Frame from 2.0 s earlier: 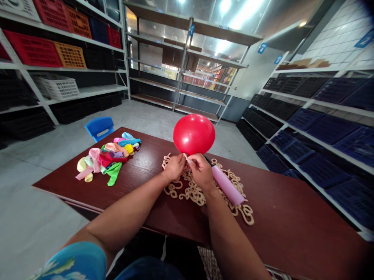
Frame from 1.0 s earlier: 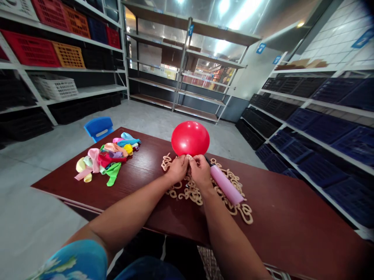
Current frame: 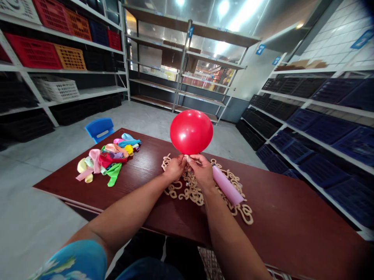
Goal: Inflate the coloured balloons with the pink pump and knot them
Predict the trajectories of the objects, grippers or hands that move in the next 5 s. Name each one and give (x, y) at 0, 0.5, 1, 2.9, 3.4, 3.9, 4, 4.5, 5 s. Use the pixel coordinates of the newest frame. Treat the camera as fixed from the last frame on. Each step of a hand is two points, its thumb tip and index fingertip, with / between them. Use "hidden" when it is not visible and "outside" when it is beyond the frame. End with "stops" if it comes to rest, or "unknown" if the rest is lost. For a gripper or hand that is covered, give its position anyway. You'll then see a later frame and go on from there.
red balloon: (191, 132) (191, 131) (182, 138) (167, 129) hidden hidden hidden hidden hidden
peach balloon: hidden hidden hidden hidden (126, 150) (154, 139) (166, 147) (173, 152) (151, 142)
small beige hook: (188, 157) (192, 159) (197, 160) hidden hidden hidden hidden hidden hidden
left hand: (187, 157)/(187, 163) (189, 159)/(189, 162) (196, 166)/(192, 173) unknown
right hand: (189, 159)/(190, 158) (193, 157)/(193, 158) (200, 155)/(200, 157) (166, 140)/(172, 133) (125, 154)/(128, 155) (159, 136)/(158, 137) (172, 143)/(170, 145) (177, 162)/(176, 161) (214, 176)/(218, 170)

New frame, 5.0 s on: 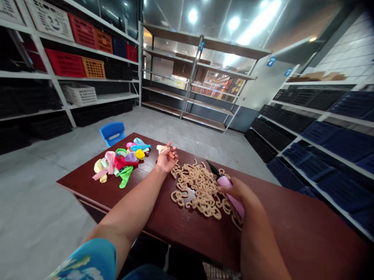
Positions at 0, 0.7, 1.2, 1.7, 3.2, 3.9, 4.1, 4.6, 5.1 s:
peach balloon: (162, 149) (165, 152) (168, 156) (166, 159) (147, 153) (140, 143) (148, 143) (135, 141) (146, 144)
pink hand pump with black nozzle: (228, 191) (211, 177) (208, 178) (201, 178) (199, 172) (205, 173) (199, 173) (208, 172) (198, 173)
left hand: (171, 149)/(171, 144) (174, 151)/(173, 147) (182, 156)/(176, 151) (173, 148)/(175, 158) (162, 145)/(165, 156) (165, 146)/(164, 145) (171, 151)/(167, 152) (161, 146)/(157, 148) (173, 151)/(168, 154)
right hand: (222, 187)/(227, 181) (206, 181)/(205, 169) (203, 180)/(203, 168) (198, 182)/(198, 170) (202, 180)/(207, 171) (213, 180)/(215, 174) (207, 179)/(208, 173) (215, 177)/(216, 172) (206, 177)/(207, 171)

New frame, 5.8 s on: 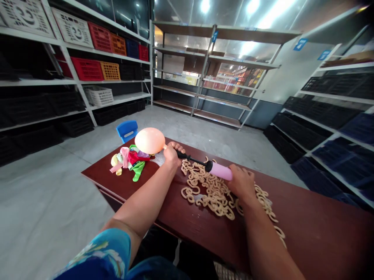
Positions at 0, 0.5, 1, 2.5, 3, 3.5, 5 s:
peach balloon: (150, 141) (154, 138) (148, 139) (144, 138) (154, 142) (153, 128) (166, 123)
pink hand pump with black nozzle: (219, 170) (212, 167) (217, 169) (223, 166) (215, 166) (232, 166) (228, 162)
left hand: (177, 144)/(173, 147) (181, 146)/(177, 147) (178, 144)/(173, 147) (175, 142)/(172, 144) (184, 149)/(180, 151) (182, 134)/(179, 136) (197, 134)/(193, 136)
right hand: (229, 176)/(230, 171) (221, 173)/(223, 168) (226, 175)/(227, 170) (232, 170)/(232, 165) (223, 169)/(225, 165) (237, 171)/(238, 167) (230, 169)/(233, 163)

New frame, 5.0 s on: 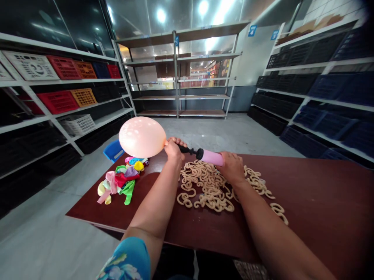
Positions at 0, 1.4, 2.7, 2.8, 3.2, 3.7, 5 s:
peach balloon: (143, 137) (142, 144) (151, 147) (156, 149) (149, 140) (224, 131) (214, 113)
pink hand pump with black nozzle: (211, 157) (214, 160) (217, 163) (225, 167) (249, 178) (248, 185) (248, 185)
left hand: (177, 138)/(174, 141) (174, 145)/(172, 148) (184, 150)/(181, 150) (186, 150)/(183, 151) (181, 149)/(180, 151) (207, 158)/(205, 156) (191, 139)/(190, 142)
right hand: (219, 162)/(220, 155) (224, 161)/(224, 156) (206, 167)/(206, 151) (204, 169)/(201, 156) (225, 167)/(230, 160) (209, 165)/(205, 158) (194, 185)/(195, 185)

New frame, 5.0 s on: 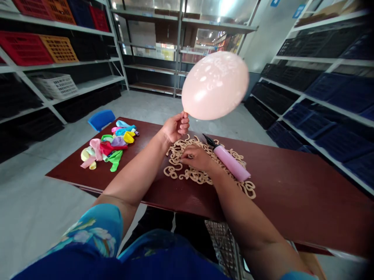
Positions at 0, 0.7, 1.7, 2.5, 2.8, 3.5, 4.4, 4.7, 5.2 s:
peach balloon: (215, 86) (183, 112) (197, 103) (195, 113) (191, 114) (184, 114) (189, 117) (194, 108) (194, 114)
small beige hook: hidden (204, 140) (198, 141) (195, 137) (185, 132) hidden (188, 138) stops
left hand: (186, 113)/(184, 117) (181, 128)/(180, 131) (194, 134)/(196, 138) (185, 130)/(188, 134) (188, 135)/(187, 137) (188, 131)/(183, 134) unknown
right hand: (182, 159)/(183, 160) (207, 139)/(207, 142) (199, 143)/(198, 142) (202, 139)/(203, 138) (183, 125)/(183, 122) (190, 137)/(186, 137) (189, 139)/(187, 138) (192, 138)/(188, 136) (193, 138)/(190, 136)

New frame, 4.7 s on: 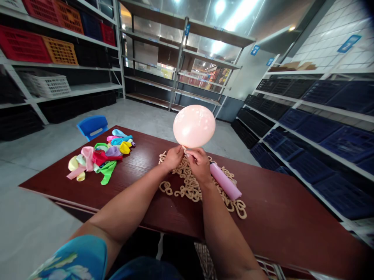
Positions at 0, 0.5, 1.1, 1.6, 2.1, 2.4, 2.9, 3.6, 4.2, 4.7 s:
peach balloon: (194, 127) (194, 132) (190, 135) (191, 127) (192, 131) (195, 131) (187, 134) (186, 133) (197, 128) (185, 134)
small beige hook: (187, 153) (188, 152) (191, 152) (193, 153) (190, 152) (190, 152) (196, 155) (193, 152) (190, 153) (188, 156)
left hand: (185, 147)/(186, 154) (187, 150)/(188, 156) (189, 152)/(188, 158) (190, 152)/(188, 157) (188, 151)/(188, 155) (188, 150)/(188, 155) (194, 158)/(190, 164) (191, 149)/(192, 154) (192, 138)/(191, 143) (141, 136)/(141, 135)
right hand: (190, 155)/(186, 152) (191, 154)/(188, 153) (191, 155)/(192, 156) (192, 154)/(193, 155) (192, 153)/(191, 150) (191, 153)/(191, 152) (201, 151)/(199, 151) (197, 152)/(196, 150) (190, 156)/(191, 149) (187, 157)/(188, 151)

